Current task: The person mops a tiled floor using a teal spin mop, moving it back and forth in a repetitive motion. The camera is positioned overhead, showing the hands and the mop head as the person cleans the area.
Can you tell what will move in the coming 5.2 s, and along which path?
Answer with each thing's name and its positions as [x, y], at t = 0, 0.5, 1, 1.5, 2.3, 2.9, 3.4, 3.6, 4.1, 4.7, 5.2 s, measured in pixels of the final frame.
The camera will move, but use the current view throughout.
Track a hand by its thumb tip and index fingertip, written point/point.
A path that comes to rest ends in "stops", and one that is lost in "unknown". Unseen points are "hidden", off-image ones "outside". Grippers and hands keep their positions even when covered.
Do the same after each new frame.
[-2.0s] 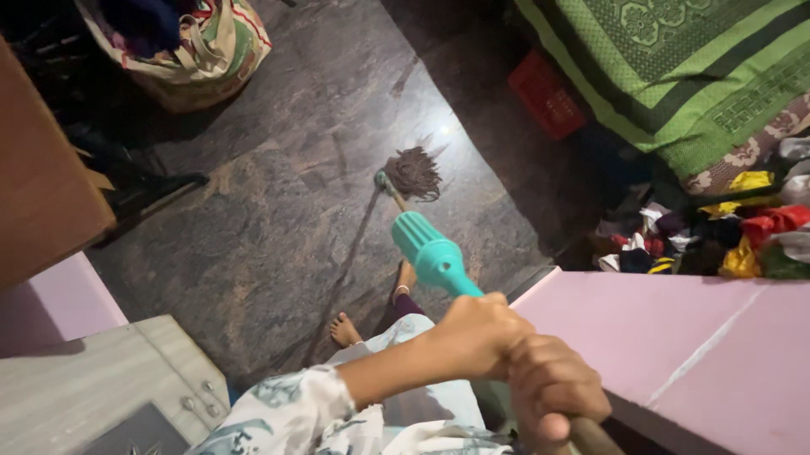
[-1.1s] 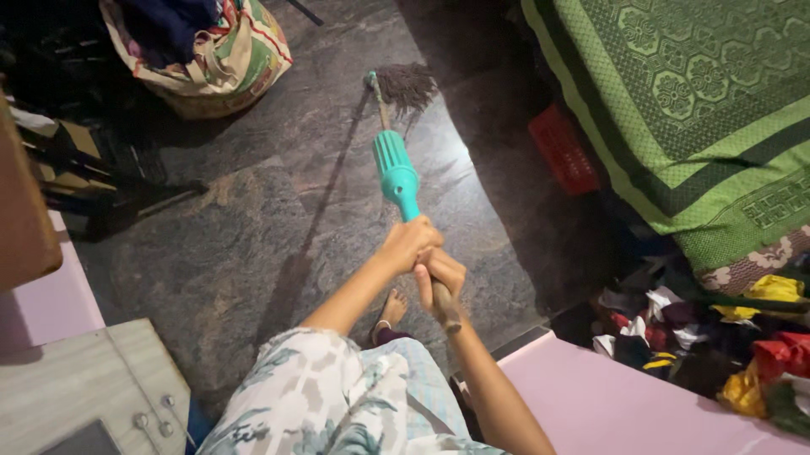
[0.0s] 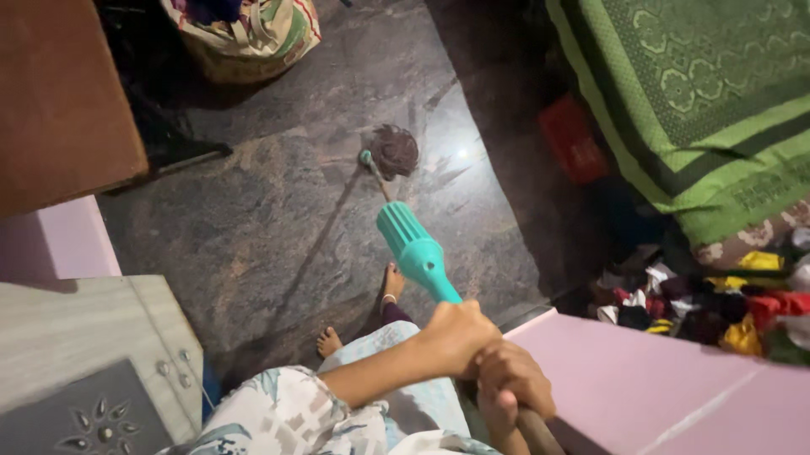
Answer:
teal mop with wooden handle: [415, 250] [387, 120] [408, 176] [421, 354] [384, 154] [398, 253] [434, 335] [424, 297] [355, 181] [391, 247] [423, 329]
left hand: [480, 367]/[480, 352] [421, 194]/[420, 194] [454, 252]/[450, 250] outside/[544, 449] [443, 214]/[437, 220] [481, 329]/[478, 332] [579, 431]/[578, 405] [554, 375]/[554, 360] [435, 224]/[434, 233] [490, 310]/[481, 314] [505, 450]/[502, 433]
right hand: [508, 400]/[501, 396] [399, 206]/[409, 209] [425, 275]/[441, 283] outside [442, 222]/[436, 227] [504, 355]/[491, 354] outside [632, 397]/[612, 397] [452, 222]/[442, 229] [481, 364]/[483, 369] outside

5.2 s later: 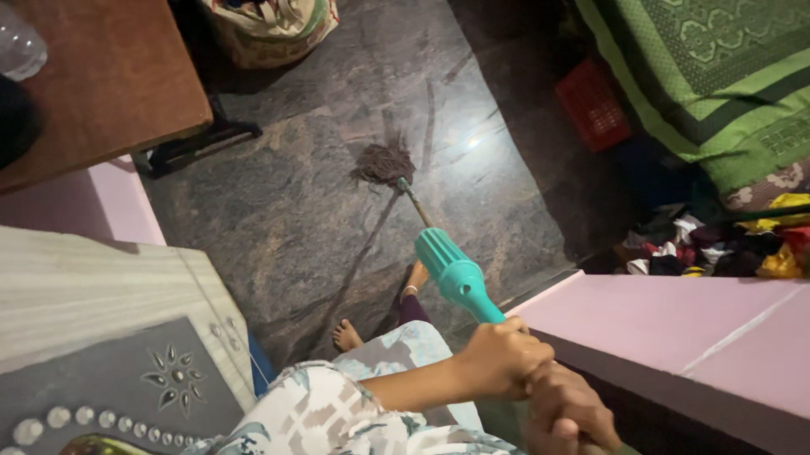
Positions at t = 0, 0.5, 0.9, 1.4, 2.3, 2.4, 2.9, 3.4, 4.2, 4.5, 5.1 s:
teal mop with wooden handle: [453, 272] [471, 169] [459, 110] [488, 184] [506, 201] [507, 173] [504, 104] [512, 224] [512, 262] [554, 183] [581, 143]
left hand: [534, 383]/[531, 367] [512, 242]/[505, 243] [481, 184]/[477, 178] [535, 278]/[541, 268] [526, 301]/[526, 292] [517, 265]/[515, 259] [501, 173]/[497, 167] [525, 325]/[534, 321] [515, 347]/[508, 334] [544, 258]/[545, 257] [571, 224]/[569, 221]
right hand: [562, 421]/[556, 418] [499, 260]/[512, 269] [466, 196]/[480, 192] [532, 276]/[542, 284] [524, 294]/[530, 308] [505, 256]/[516, 270] [483, 164]/[497, 167] [546, 320]/[548, 332] [510, 341]/[519, 360] [537, 236]/[548, 258] [580, 195]/[589, 209]

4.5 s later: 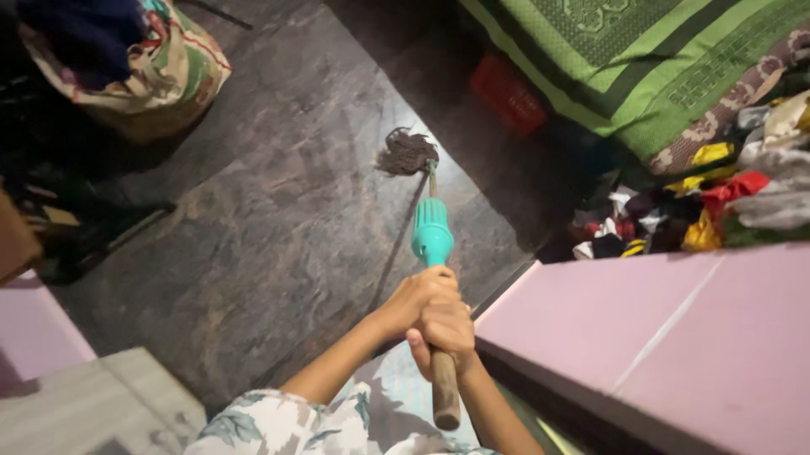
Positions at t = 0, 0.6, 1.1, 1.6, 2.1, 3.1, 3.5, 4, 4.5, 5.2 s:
teal mop with wooden handle: [433, 234] [470, 160] [450, 394] [415, 397] [485, 249] [476, 328] [443, 387] [497, 280] [519, 238] [396, 389]
left hand: [450, 307]/[451, 304] [486, 240]/[484, 238] outside outside [480, 326]/[469, 320] [460, 403]/[442, 394] [430, 451]/[401, 443] [466, 348]/[455, 340] [485, 306]/[478, 295] outside/[393, 448]
right hand: [407, 326]/[428, 342] [470, 232]/[483, 246] outside outside [424, 344]/[447, 347] [410, 419]/[426, 444] outside [403, 351]/[436, 367] [443, 292]/[458, 303] outside

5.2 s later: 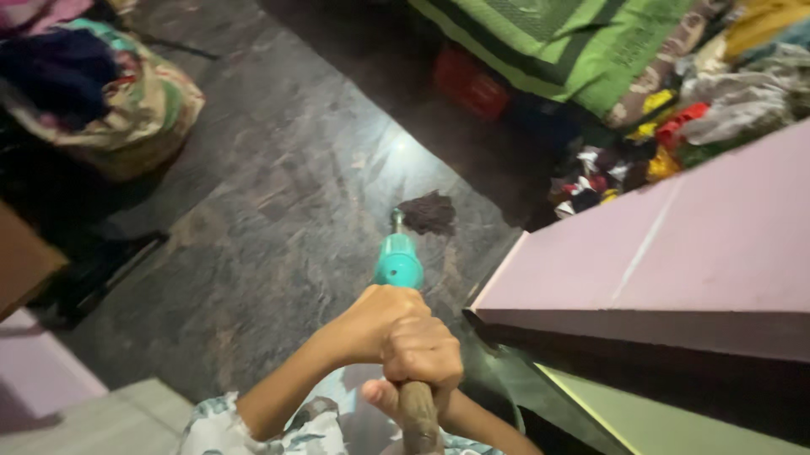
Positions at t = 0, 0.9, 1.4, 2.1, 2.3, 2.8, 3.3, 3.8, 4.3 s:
teal mop with wooden handle: [399, 264] [292, 231] [242, 195] [295, 309] [292, 309] [285, 216] [257, 170] [283, 262] [292, 296]
left hand: [420, 343]/[406, 338] [405, 267]/[401, 263] [329, 206]/[325, 211] [413, 335]/[403, 337] [417, 340]/[410, 335] [385, 235]/[383, 240] [336, 193]/[330, 206] [386, 272]/[379, 278] [387, 307]/[379, 319]
right hand: [362, 389]/[392, 378] [413, 255]/[420, 271] [322, 196]/[329, 213] [368, 398]/[388, 397] [381, 414]/[399, 396] [365, 261]/[382, 261] [323, 229]/[338, 219] [352, 335]/[379, 325] [343, 396]/[379, 384]

